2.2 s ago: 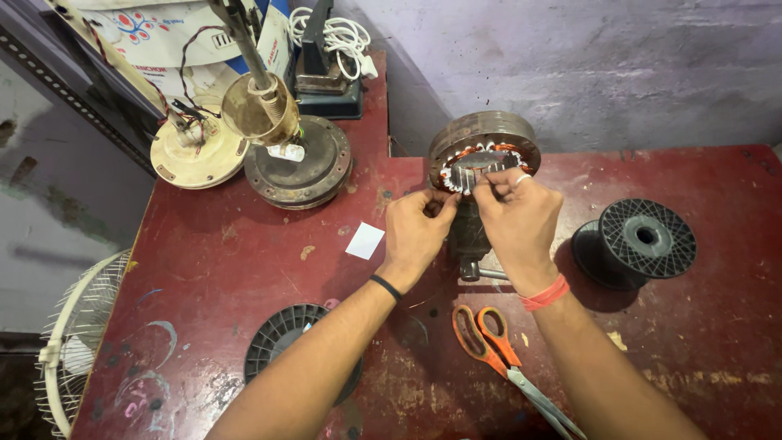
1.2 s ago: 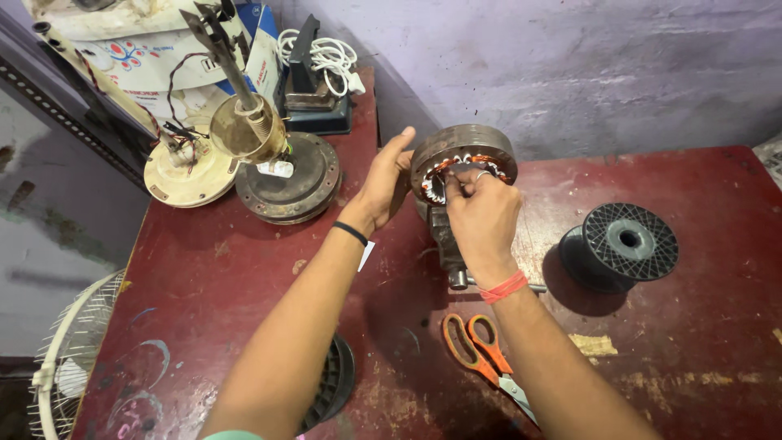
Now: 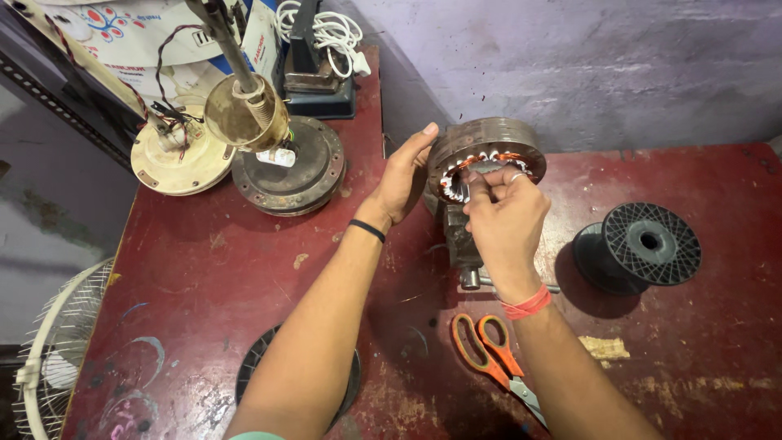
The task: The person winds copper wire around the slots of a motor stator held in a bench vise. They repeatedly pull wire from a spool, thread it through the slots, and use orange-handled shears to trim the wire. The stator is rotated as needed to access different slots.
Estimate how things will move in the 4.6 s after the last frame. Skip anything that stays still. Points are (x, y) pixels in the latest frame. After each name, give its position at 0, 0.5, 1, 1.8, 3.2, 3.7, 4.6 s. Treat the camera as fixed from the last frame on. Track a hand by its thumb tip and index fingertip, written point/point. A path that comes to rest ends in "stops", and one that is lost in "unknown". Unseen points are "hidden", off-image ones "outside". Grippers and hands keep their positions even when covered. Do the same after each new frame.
left hand: (432, 126)/(467, 144) (423, 140)/(449, 161) (412, 171)/(447, 164) (461, 211)/(468, 172) (449, 202)/(455, 167) (453, 206)/(456, 158) (454, 208)/(455, 167)
right hand: (473, 174)/(471, 183) (474, 211)/(482, 206) (460, 214)/(465, 200) (461, 212)/(468, 202) (485, 183)/(476, 168) (471, 205)/(471, 190) (458, 214)/(460, 204)

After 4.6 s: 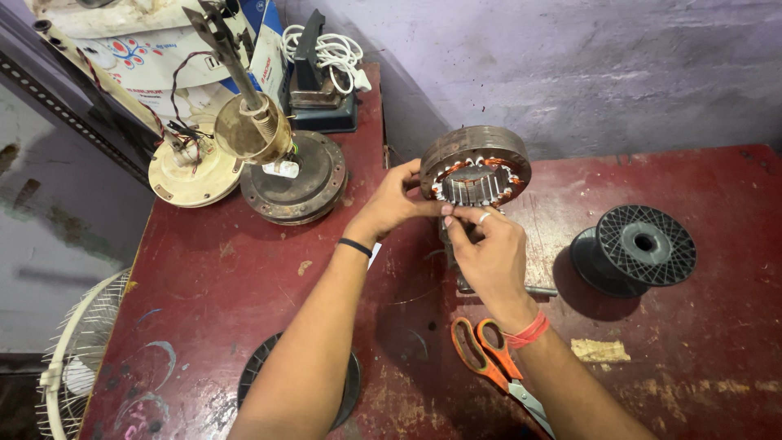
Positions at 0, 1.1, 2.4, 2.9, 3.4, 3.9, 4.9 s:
right hand: (450, 218)/(451, 209) (463, 224)/(464, 211) (494, 215)/(519, 205) (475, 209)/(482, 167) (466, 208)/(476, 171) (465, 213)/(474, 173) (472, 211)/(474, 173)

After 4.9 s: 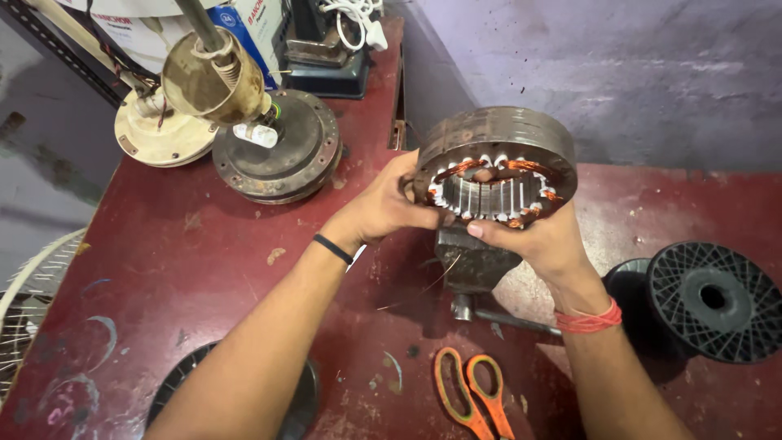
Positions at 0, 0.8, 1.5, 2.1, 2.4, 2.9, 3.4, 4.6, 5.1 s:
left hand: (445, 222)/(467, 162) (440, 227)/(460, 169) (450, 229)/(464, 172) (446, 233)/(463, 191) (445, 237)/(459, 196) (440, 239)/(464, 183) (441, 234)/(459, 188) (442, 234)/(462, 166) (443, 225)/(461, 179)
right hand: (473, 230)/(485, 179) (472, 233)/(481, 180) (570, 190)/(577, 149) (446, 266)/(439, 282) (393, 416)/(401, 439) (505, 226)/(580, 159) (463, 246)/(472, 194) (467, 238)/(481, 194) (497, 244)/(533, 170)

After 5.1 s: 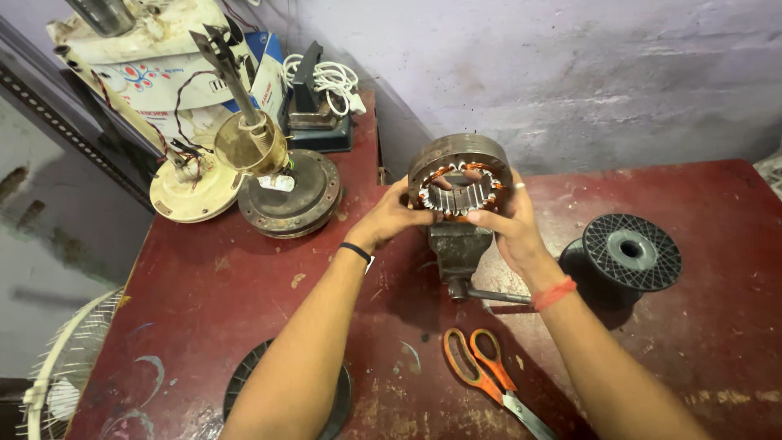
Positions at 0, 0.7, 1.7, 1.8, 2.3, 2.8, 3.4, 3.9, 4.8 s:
orange-handled scissors: (506, 396) (506, 396) (505, 402) (535, 370) (576, 90) (466, 121) (453, 128) (464, 124) (474, 124)
right hand: (473, 218)/(487, 167) (433, 250)/(431, 268) (522, 427)/(524, 412) (556, 393)/(547, 381) (565, 89)/(564, 80) (458, 144)/(451, 132) (454, 149)/(442, 144) (458, 147)/(451, 139) (461, 154)/(457, 157)

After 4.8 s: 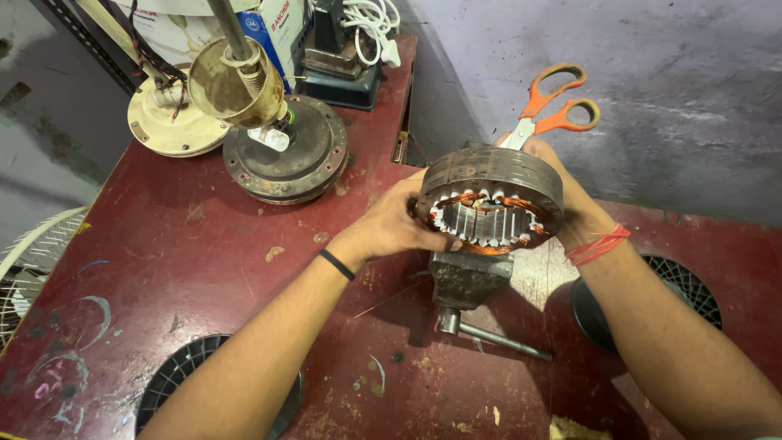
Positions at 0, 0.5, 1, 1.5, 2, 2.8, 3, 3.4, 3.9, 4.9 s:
orange-handled scissors: (529, 123) (531, 121) (549, 123) (543, 123) (589, 157) outside stops
left hand: (453, 251)/(465, 191) (451, 253)/(468, 185) (456, 252)/(468, 181) (453, 253)/(467, 179) (448, 252)/(466, 187) (450, 256)/(469, 215) (451, 262)/(468, 208) (451, 251)/(464, 206) (449, 253)/(465, 200) (308, 396)/(331, 249)
right hand: (500, 161)/(493, 162) (501, 174)/(493, 165) (504, 166)/(498, 159) (506, 161)/(499, 165) (591, 210)/(572, 200) outside (551, 355)/(597, 275) (460, 264)/(480, 211) (463, 261)/(479, 219) (544, 325)/(563, 299)

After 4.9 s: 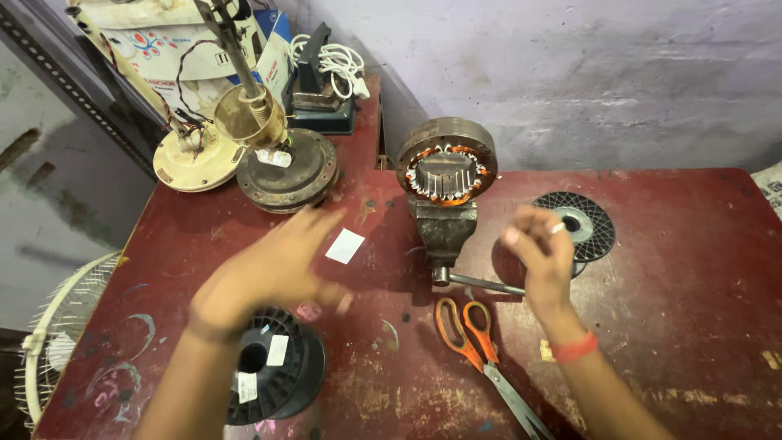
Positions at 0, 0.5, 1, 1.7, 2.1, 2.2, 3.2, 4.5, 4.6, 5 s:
black spool of copper wire with white labels: (271, 364) (305, 367) (281, 276) (198, 328) (240, 365) (251, 375) stops
left hand: (341, 308)/(341, 205) (297, 399)/(308, 294) (207, 274)/(245, 241) (128, 326)/(169, 261) (260, 372)/(222, 293) (281, 395)/(247, 308) (401, 239)/(427, 217) (409, 202)/(408, 204) (409, 200)/(408, 203) (406, 198)/(398, 208)
right hand: (503, 236)/(514, 217) (376, 350)/(354, 304) (421, 289)/(413, 313) (559, 266)/(558, 291) (524, 342)/(531, 352) (515, 331)/(522, 345) (412, 260)/(424, 263) (421, 166)/(427, 162) (423, 167)/(427, 165) (417, 172)/(431, 164)

